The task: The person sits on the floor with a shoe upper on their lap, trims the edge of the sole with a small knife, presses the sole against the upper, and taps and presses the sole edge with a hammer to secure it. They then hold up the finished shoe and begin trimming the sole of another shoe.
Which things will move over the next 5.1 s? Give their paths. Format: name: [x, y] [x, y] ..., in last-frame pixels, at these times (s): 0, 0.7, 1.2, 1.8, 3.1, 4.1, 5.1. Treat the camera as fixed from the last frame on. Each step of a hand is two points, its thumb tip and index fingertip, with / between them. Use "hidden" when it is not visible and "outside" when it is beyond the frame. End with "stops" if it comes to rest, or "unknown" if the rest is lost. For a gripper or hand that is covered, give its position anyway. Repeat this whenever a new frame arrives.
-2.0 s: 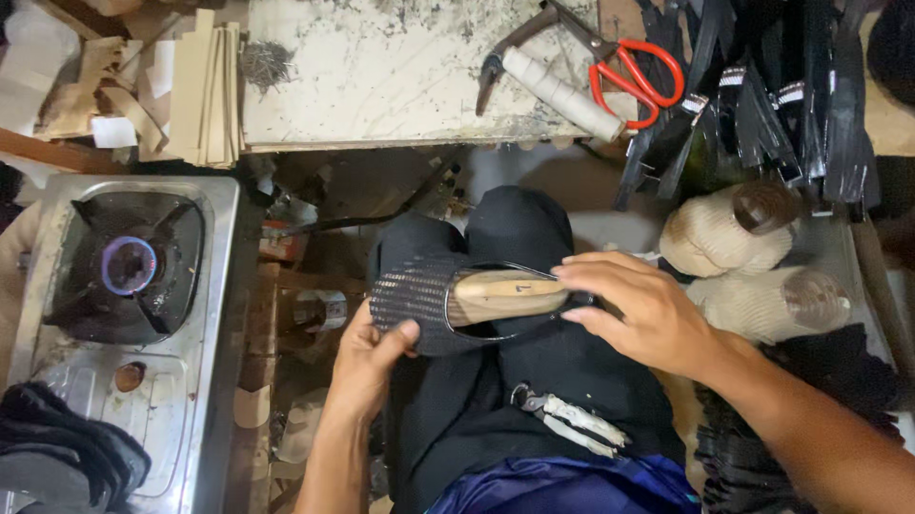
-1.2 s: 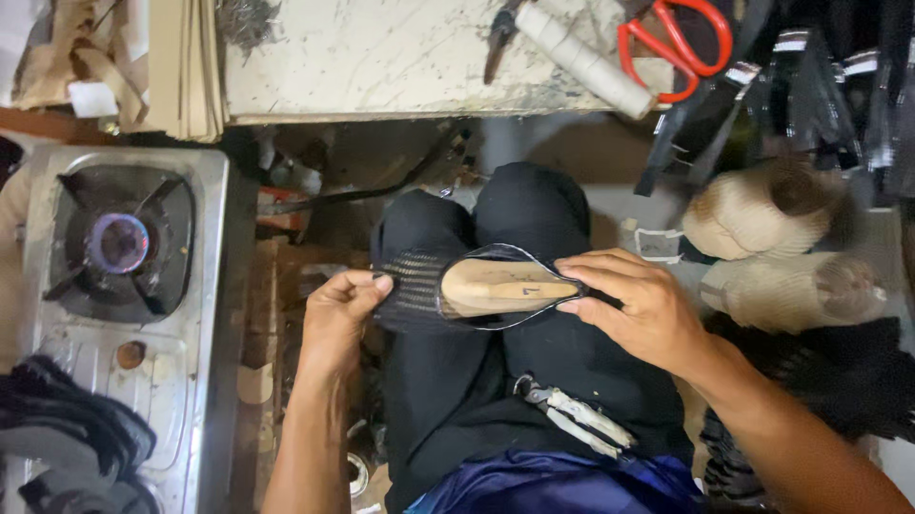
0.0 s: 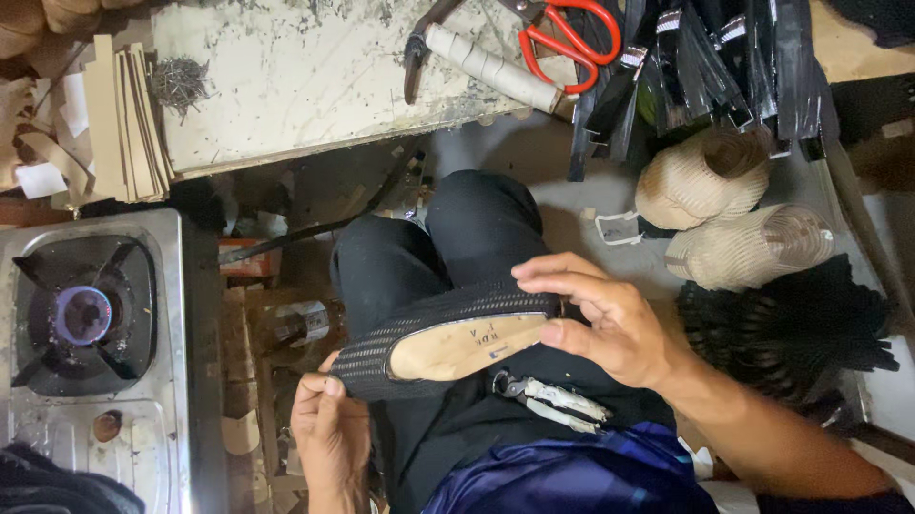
black knit shoe upper on wooden last: [446, 340] [464, 350] [481, 350] [482, 313] [492, 298] [388, 313] [387, 320]
left hand: [332, 382]/[333, 383] [359, 380]/[357, 381] [367, 384]/[369, 388] [375, 341]/[374, 348] [414, 353]/[408, 355] [276, 317]/[295, 297] [275, 330]/[294, 313]
right hand: [544, 337]/[522, 287] [579, 362]/[548, 327] [590, 339]/[561, 309] [591, 279]/[564, 268] [471, 368]/[452, 344] [525, 352]/[494, 269] [540, 327]/[505, 292]

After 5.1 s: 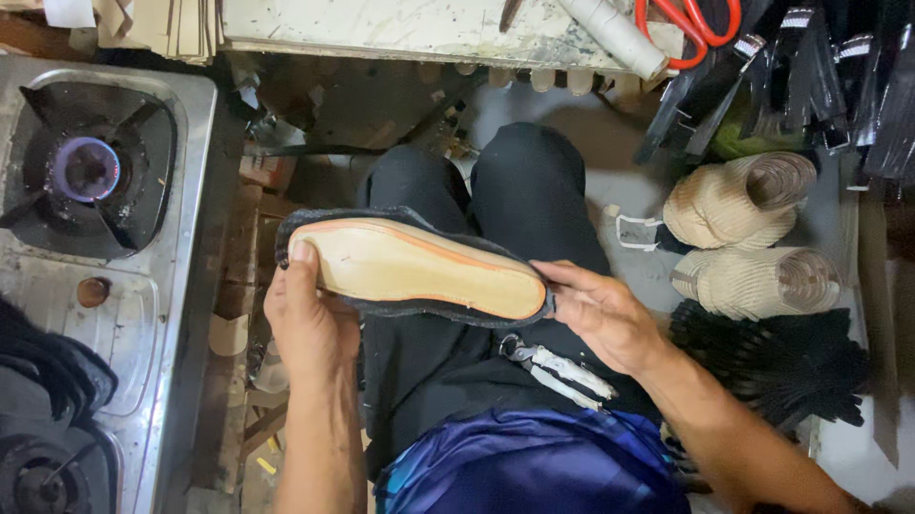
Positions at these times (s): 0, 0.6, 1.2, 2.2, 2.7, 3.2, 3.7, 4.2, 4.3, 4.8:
black knit shoe upper on wooden last: [415, 266] [457, 264] [458, 254] [471, 272] [481, 278] [486, 274] [476, 274] [476, 273] [473, 273] [459, 282]
left hand: [301, 246]/[321, 235] [335, 274]/[358, 249] [340, 256]/[363, 235] [377, 295]/[380, 279] [396, 320]/[400, 307] [397, 323]/[395, 309] [386, 312]/[387, 302] [380, 303]/[381, 292] [379, 302]/[380, 290] [360, 298]/[355, 266]
right hand: [567, 310]/[534, 268] [605, 247]/[594, 235] [605, 265]/[587, 234] [579, 249]/[576, 227] [587, 238]/[596, 223] [589, 226]/[600, 219] [583, 244]/[589, 230] [587, 251]/[587, 239] [587, 251]/[589, 241] [638, 252]/[637, 242]

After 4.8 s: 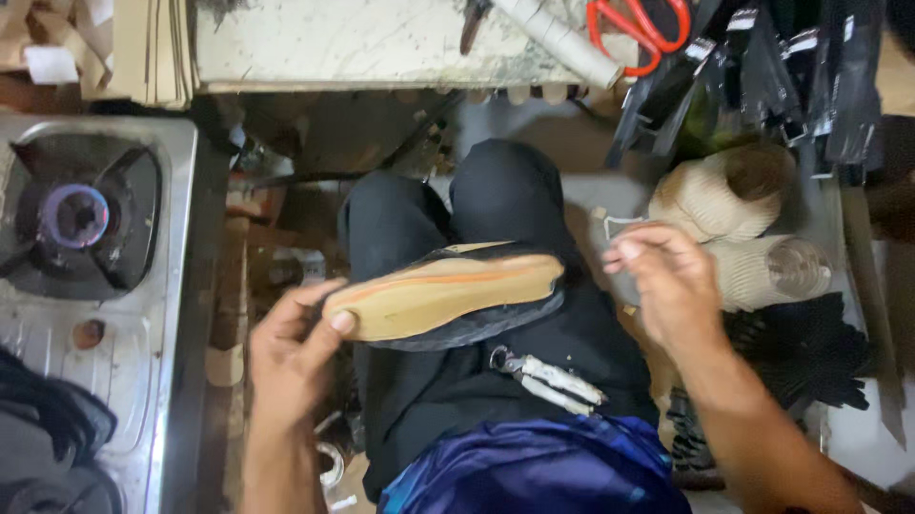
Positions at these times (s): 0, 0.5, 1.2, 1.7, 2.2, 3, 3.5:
black knit shoe upper on wooden last: [446, 296] [481, 318] [437, 287] [455, 295] [519, 327] [493, 324] [507, 333]
pincers with white-wrapped handles: [545, 378] [545, 378] [531, 369] [652, 331] [583, 359] [537, 312] [565, 331]
left hand: [349, 318]/[343, 287] [458, 280]/[440, 226] [409, 239]/[398, 220] [433, 253]/[421, 225] [524, 326]/[513, 285] [502, 300]/[501, 253] [502, 318]/[511, 274]
right hand: [621, 253]/[619, 243] [485, 321]/[489, 264] [531, 382]/[532, 328] [652, 354]/[645, 293] [603, 382]/[568, 377] [540, 327]/[545, 304] [567, 349]/[582, 335]

